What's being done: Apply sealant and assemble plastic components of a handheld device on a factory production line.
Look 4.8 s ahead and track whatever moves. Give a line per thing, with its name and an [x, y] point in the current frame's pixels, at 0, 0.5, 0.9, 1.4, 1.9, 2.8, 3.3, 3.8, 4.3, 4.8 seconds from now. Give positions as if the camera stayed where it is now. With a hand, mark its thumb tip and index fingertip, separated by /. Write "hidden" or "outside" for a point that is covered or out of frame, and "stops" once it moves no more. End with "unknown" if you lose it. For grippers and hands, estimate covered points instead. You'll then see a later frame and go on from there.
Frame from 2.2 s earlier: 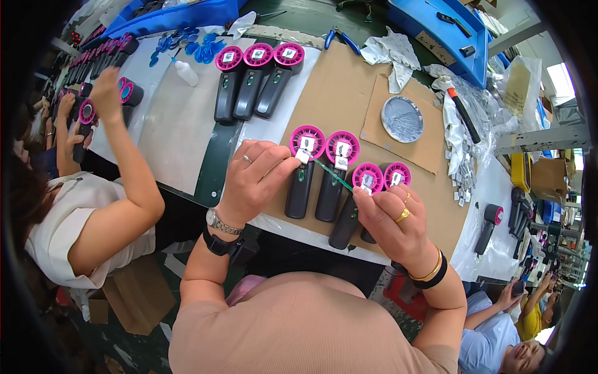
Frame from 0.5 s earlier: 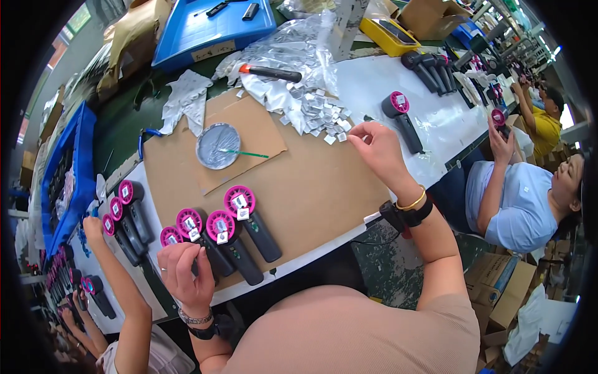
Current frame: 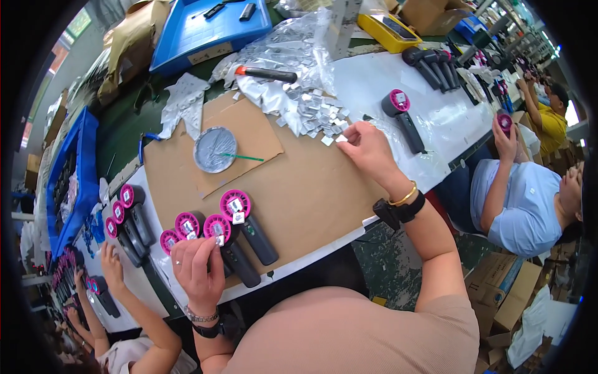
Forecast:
small silver square plate: [341, 139] [243, 202] [232, 205] stops
small silver square plate: hidden hidden hidden hidden hidden [237, 201] [207, 229] [214, 230] stops
left hand: [217, 244]/[213, 237] [244, 230]/[217, 194] [245, 224]/[218, 183] [245, 224]/[222, 181] [247, 225]/[223, 184] [238, 243]/[202, 203] [230, 243]/[201, 204] [231, 240]/[190, 201] [230, 242]/[192, 202] [231, 241]/[199, 201]
right hand: [343, 142]/[350, 138] [257, 197]/[260, 189] [242, 198]/[245, 190] [240, 199]/[246, 190] [255, 187]/[260, 179] [264, 184]/[269, 179] [224, 217]/[227, 209] [230, 218]/[233, 214] [234, 218]/[238, 214] [236, 217]/[237, 210]

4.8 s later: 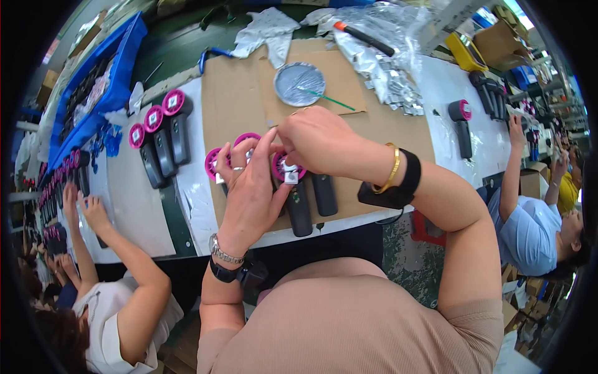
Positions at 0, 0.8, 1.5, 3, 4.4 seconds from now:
small silver square plate: hidden [407, 111] [368, 113] [253, 149] [248, 155]
left hand: [284, 184]/[274, 128] [237, 175]/[227, 148] [239, 176]/[222, 141] [244, 172]/[233, 124] [225, 192]/[197, 149]
right hand: [294, 161]/[300, 154] [410, 114]/[411, 108] [375, 116]/[376, 112] [259, 145]/[261, 140] [257, 148]/[261, 139]

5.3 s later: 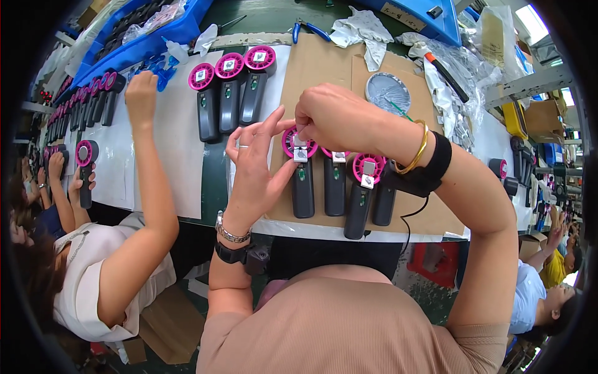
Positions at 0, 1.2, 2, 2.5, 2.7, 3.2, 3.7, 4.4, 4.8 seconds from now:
white wiping cloth: [360, 28] [360, 28] [357, 16] [473, 110] [470, 106] [463, 78] [473, 100] [441, 89] [392, 24]
left hand: [294, 164]/[284, 107] [322, 85]/[332, 59] [355, 26]/[349, 25] [474, 101]/[484, 99] [473, 102]/[486, 99] [478, 78]/[477, 69] [491, 88]/[492, 82] [463, 75]/[456, 71] [419, 31]/[410, 28]
right hand: [309, 129]/[311, 130] [492, 106]/[469, 97] [479, 122]/[464, 97] [488, 127]/[472, 93] [494, 131]/[482, 95] [504, 136]/[487, 93] [497, 131]/[485, 95] [476, 113]/[467, 105] [477, 114]/[463, 108]

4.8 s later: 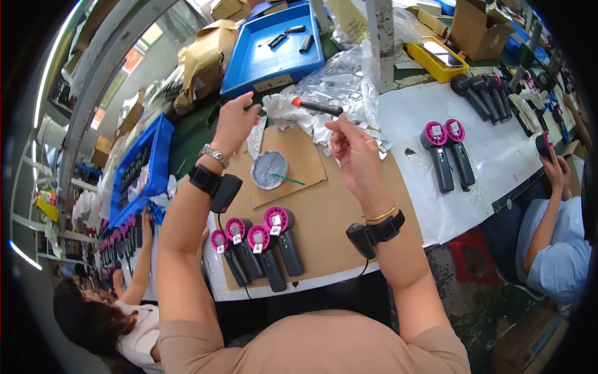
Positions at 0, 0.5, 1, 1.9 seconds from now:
white wiping cloth: [257, 103] [235, 134] stops
white square chip: [275, 230] [275, 230] [276, 225] [279, 214]
left hand: [259, 99]/[259, 99] [233, 234]/[221, 212] [275, 235]/[261, 199] [282, 229]/[265, 191]
right hand: [344, 116]/[329, 124] [291, 207]/[294, 195] [289, 228]/[286, 221] [287, 218]/[284, 209]

